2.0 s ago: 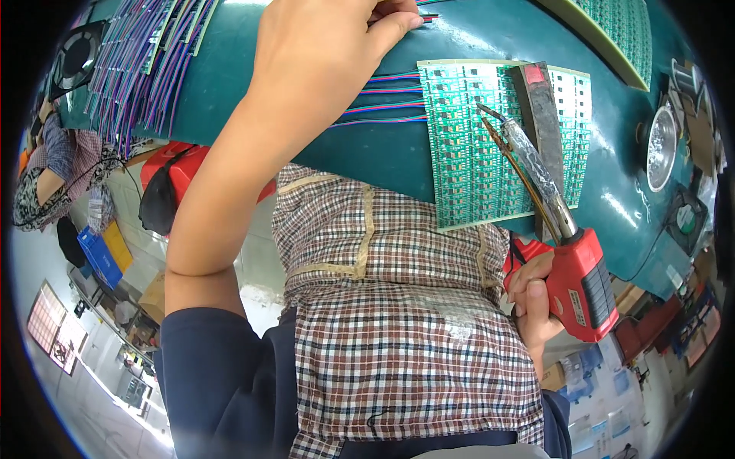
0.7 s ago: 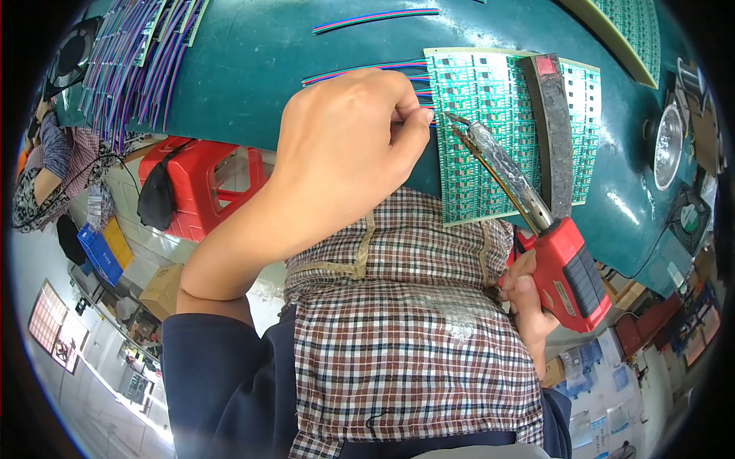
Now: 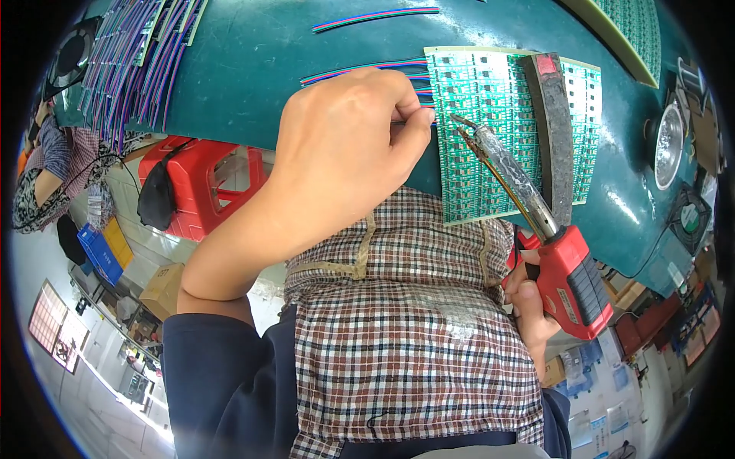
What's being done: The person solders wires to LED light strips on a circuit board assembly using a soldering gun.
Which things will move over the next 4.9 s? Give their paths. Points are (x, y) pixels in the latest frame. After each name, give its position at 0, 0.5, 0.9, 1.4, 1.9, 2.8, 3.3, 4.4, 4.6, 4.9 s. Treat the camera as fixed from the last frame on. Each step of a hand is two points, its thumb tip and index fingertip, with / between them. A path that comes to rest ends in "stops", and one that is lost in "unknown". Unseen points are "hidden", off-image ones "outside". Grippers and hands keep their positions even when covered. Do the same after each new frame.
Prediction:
multicolored ribbon wire: (374, 15) (374, 15) (374, 15) (374, 15) (374, 15) (393, 133) (398, 132) stops
right hand: (520, 283)/(524, 255) (512, 276)/(514, 271) (510, 281)/(514, 278) (518, 280)/(521, 274) (530, 283)/(534, 254) (519, 287)/(528, 256) (510, 280)/(512, 275) stops

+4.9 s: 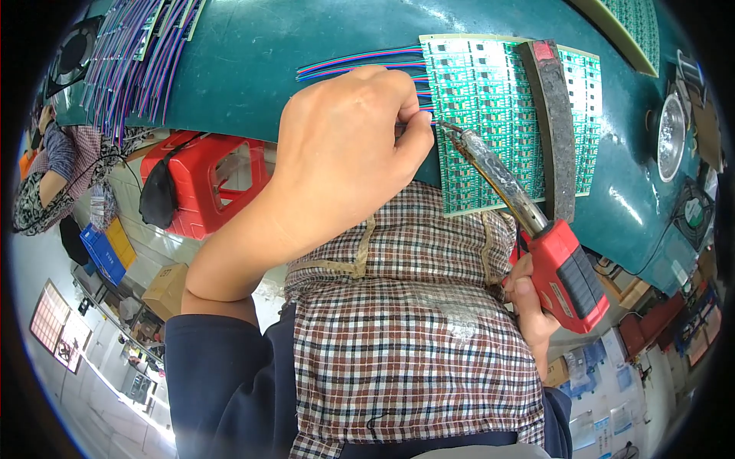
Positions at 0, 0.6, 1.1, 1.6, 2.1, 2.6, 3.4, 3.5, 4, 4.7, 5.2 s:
red soldering gun: (552, 242) (551, 244) (555, 247) (583, 252) (674, 226) (677, 256) (556, 253) (551, 250) (550, 241) (552, 246) (554, 254)
multicolored ribbon wire: (400, 125) (399, 125) (399, 125) (400, 122) (366, 126) stops
multicolored ribbon wire: hidden hidden hidden hidden outside outside (385, 136) (389, 138) (394, 135) stops
left hand: (416, 114)/(393, 119) (420, 117)/(395, 118) (421, 119)/(399, 117) (420, 119)/(397, 112) (402, 126)/(379, 127) outside (409, 130)/(391, 130) stops
right hand: (514, 277)/(516, 271) (509, 281)/(519, 269) (511, 282)/(517, 275) (535, 283)/(535, 278) (646, 237)/(650, 234) (641, 260)/(649, 243) (511, 293)/(518, 254) (509, 290)/(514, 257) (510, 280)/(510, 275) (508, 285)/(511, 277) (511, 285)/(515, 276)

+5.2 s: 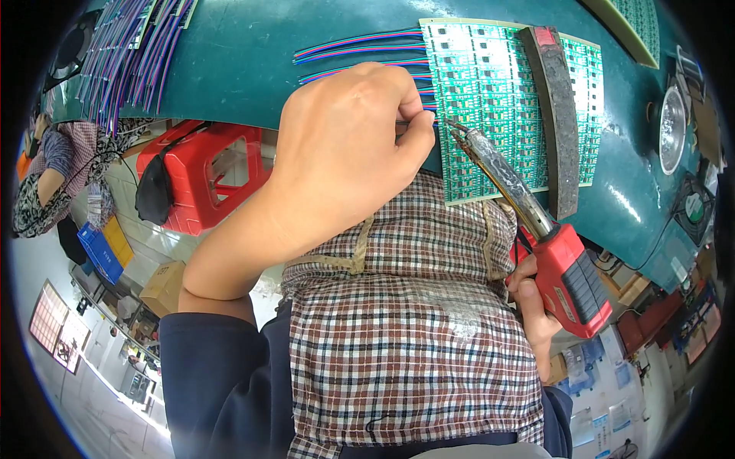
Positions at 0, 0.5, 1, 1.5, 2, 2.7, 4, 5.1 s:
red soldering gun: (558, 247) (563, 247) (555, 247) (564, 251) (581, 252) (572, 243) (559, 256) (555, 250)
multicolored ribbon wire: (402, 123) (404, 124) (401, 123) (403, 124) (374, 126) stops
left hand: (415, 113)/(397, 116) (420, 116)/(399, 117) (419, 115)/(398, 115) (420, 116)/(398, 119) (410, 87)/(391, 83) outside (413, 130)/(391, 131) (417, 125)/(396, 132)
right hand: (515, 279)/(519, 270) (515, 280)/(520, 270) (513, 281)/(518, 276) (517, 283)/(522, 282) (533, 283)/(535, 280) (532, 270)/(529, 272) (514, 290)/(521, 271) (509, 289)/(515, 266)

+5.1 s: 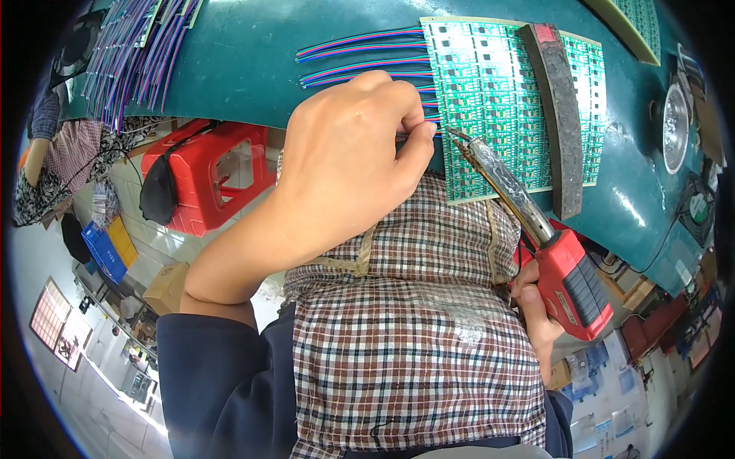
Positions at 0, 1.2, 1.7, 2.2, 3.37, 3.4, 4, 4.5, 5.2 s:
red soldering gun: (559, 251) (565, 256) (558, 259) (567, 259) (571, 259) (571, 259) (571, 266) (553, 257) (555, 259)
multicolored ribbon wire: (402, 135) (404, 136) (403, 136) (405, 138) (380, 136) (380, 136) hidden hidden hidden
multicolored ribbon wire: hidden hidden hidden hidden outside outside (396, 134) (403, 147) (407, 146)
left hand: (419, 123)/(398, 130) (419, 124)/(400, 130) (419, 125)/(400, 129) (420, 126)/(398, 130) outside outside (412, 130)/(405, 124) (422, 135)/(401, 138) unknown
right hand: (513, 291)/(518, 268) (519, 290)/(525, 280) (512, 295)/(514, 279) (520, 293)/(526, 285) (523, 291)/(529, 285) (523, 290)/(529, 285) (523, 298)/(529, 287) (509, 291)/(517, 275) (513, 292)/(521, 288)

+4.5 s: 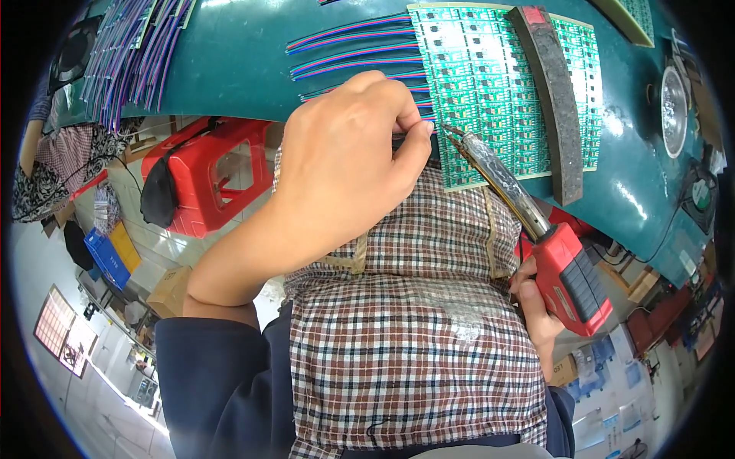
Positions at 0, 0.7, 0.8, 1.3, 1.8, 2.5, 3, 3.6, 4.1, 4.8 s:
red soldering gun: (556, 246) (558, 248) (556, 245) (560, 249) (560, 250) (560, 252) (567, 252) (558, 252) (561, 255) (570, 256)
multicolored ribbon wire: (397, 137) (401, 136) (402, 136) (403, 135) (404, 135) (405, 136) (406, 136) (401, 139) (401, 138) (377, 136)
right hand: (512, 282)/(520, 266) (517, 283)/(525, 279) (515, 283)/(523, 278) (519, 283)/(525, 270) (519, 284)/(527, 271) (519, 285)/(526, 272) (522, 287)/(528, 274) (519, 287)/(524, 277) (521, 289)/(530, 273) (527, 288)/(532, 272)

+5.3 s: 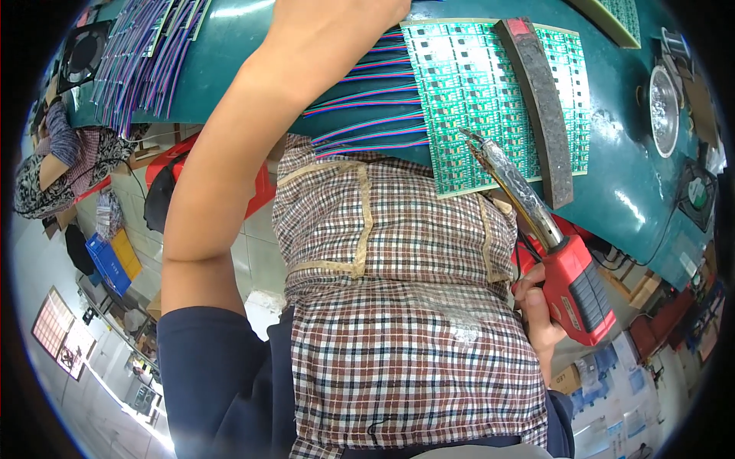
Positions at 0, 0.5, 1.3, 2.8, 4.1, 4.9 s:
red soldering gun: (565, 257) (565, 255) (549, 253) (553, 259) (551, 259) (558, 264)
left hand: outside outside (414, 146)/(393, 152) (413, 145)/(390, 153) (418, 148)/(395, 156) (419, 153)/(396, 159)

